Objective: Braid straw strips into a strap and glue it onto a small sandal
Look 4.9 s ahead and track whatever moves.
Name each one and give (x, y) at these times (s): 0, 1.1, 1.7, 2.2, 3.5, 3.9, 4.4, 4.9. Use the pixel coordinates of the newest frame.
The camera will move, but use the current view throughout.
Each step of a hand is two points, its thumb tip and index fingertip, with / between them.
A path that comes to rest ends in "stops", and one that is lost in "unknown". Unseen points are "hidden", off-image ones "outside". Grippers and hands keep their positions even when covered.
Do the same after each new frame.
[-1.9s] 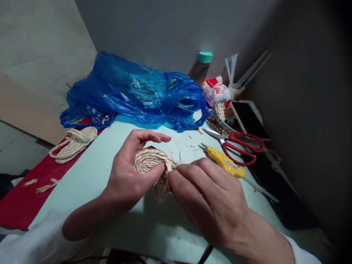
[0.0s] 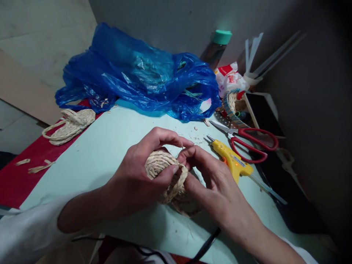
woven straw sandal with braided strap: (172, 180) (174, 182) (180, 163) (164, 156) (166, 156) (167, 152) (166, 154) (167, 157)
left hand: (179, 164)/(185, 146) (180, 158)/(185, 141) (193, 163)/(189, 135) (172, 148)/(175, 133) (173, 150)/(175, 131) (165, 142)/(180, 130) (179, 154)/(177, 136) (183, 151)/(180, 139)
right hand: (182, 170)/(182, 171) (179, 167)/(184, 166) (196, 153)/(201, 142) (239, 153)/(223, 150) (210, 149)/(229, 186) (215, 146)/(205, 139) (204, 159)/(208, 141) (190, 167)/(191, 155)

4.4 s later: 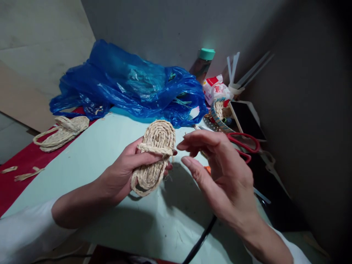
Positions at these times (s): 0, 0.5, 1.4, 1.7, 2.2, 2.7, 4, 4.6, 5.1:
woven straw sandal with braided strap: (154, 157) (154, 160) (154, 160) (154, 155) (157, 140) (166, 146) (125, 176) (70, 159) (68, 154)
left hand: (166, 156)/(166, 140) (169, 153)/(168, 143) (164, 155)/(165, 144) (156, 147)/(166, 137) (147, 117)/(171, 119) (157, 122)/(179, 125) (115, 142)/(142, 153) (67, 138)/(75, 129) (11, 124)/(31, 117)
right hand: (186, 160)/(187, 142) (174, 168)/(173, 156) (174, 160)/(178, 154) (187, 147)/(183, 138) (178, 151)/(174, 160) (186, 150)/(191, 166) (210, 141)/(207, 150) (176, 162)/(170, 162) (163, 176)/(165, 175)

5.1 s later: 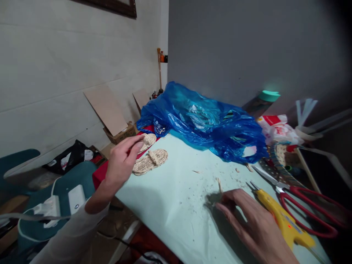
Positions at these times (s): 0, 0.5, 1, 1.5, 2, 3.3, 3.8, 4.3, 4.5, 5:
left hand: (143, 143)/(148, 138) (161, 215)/(169, 223) (179, 215)/(174, 231) (162, 194)/(164, 194) unknown
right hand: (222, 208)/(223, 208) (200, 181)/(199, 168) (186, 244)/(180, 223) (176, 238)/(179, 218) outside unknown

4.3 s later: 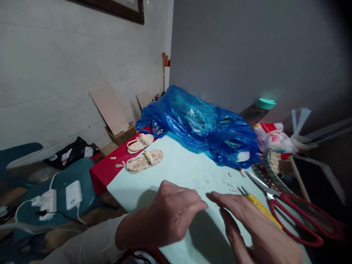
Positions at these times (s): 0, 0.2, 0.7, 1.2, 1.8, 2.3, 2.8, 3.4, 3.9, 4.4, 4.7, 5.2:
woven straw sandal with braided strap: (145, 161) (145, 161) (145, 161) (145, 161) (145, 161) (145, 161) (145, 161) (145, 162) (147, 154) (145, 151) (143, 152) (150, 151)
woven straw sandal with heel loop: (140, 143) (140, 143) (140, 143) (140, 143) (140, 143) (140, 143) (140, 143) (140, 143) (140, 143) (140, 143) (139, 141) (150, 140)
left hand: (194, 204)/(199, 217) (195, 192)/(208, 197) (207, 191)/(216, 200) (211, 222)/(227, 240) (219, 234)/(220, 252) (180, 220)/(186, 227) (126, 172)/(126, 179) (127, 173)/(129, 159) (130, 158)/(127, 147) (128, 156)/(127, 146) (123, 158)/(123, 151) (129, 173)/(135, 165)
right hand: (226, 217)/(213, 203) (223, 203)/(217, 191) (240, 193)/(229, 184) (256, 198)/(246, 187) (236, 208)/(237, 221) (194, 206)/(195, 221) (163, 154)/(162, 157) (160, 150)/(159, 152) (159, 142)/(158, 142) (148, 134)/(147, 136) (140, 141)/(144, 141) (148, 137)/(156, 140)

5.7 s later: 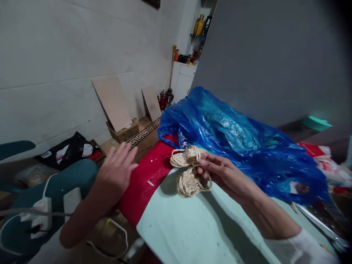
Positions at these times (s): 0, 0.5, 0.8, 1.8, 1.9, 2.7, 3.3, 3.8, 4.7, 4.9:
woven straw sandal with braided strap: (194, 181) (163, 168) (157, 165) (162, 164) stops
woven straw sandal with heel loop: (187, 157) (170, 151) (165, 148) stops
blue plastic bag: (234, 143) (234, 143) (234, 143) (234, 143) (234, 143) (234, 143) (234, 143) (231, 136) (209, 125) (205, 125)
left hand: (138, 167)/(140, 152) (133, 151)/(136, 140) (138, 155)/(146, 146) unknown
right hand: (198, 160)/(198, 162) (173, 153)/(175, 154) (163, 155)/(164, 152) (210, 184)/(213, 179) (226, 196)/(227, 193) outside outside outside (266, 165)/(269, 158) (262, 164)/(265, 158)

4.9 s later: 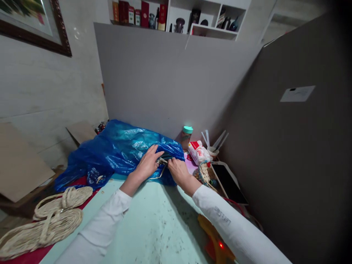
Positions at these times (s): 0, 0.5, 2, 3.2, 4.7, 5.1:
flat pale straw strip: (163, 166) (163, 167) (191, 174) (202, 219) (203, 219) (201, 213)
left hand: (155, 163)/(164, 152) (157, 154)/(163, 151) (187, 183)/(187, 176) (199, 225)/(199, 239) (202, 228)/(202, 239) (198, 226)/(199, 230)
right hand: (167, 170)/(169, 164) (171, 163)/(174, 160) (207, 189)/(205, 198) (210, 206)/(210, 216) (205, 211)/(201, 214) (197, 219)/(197, 225)

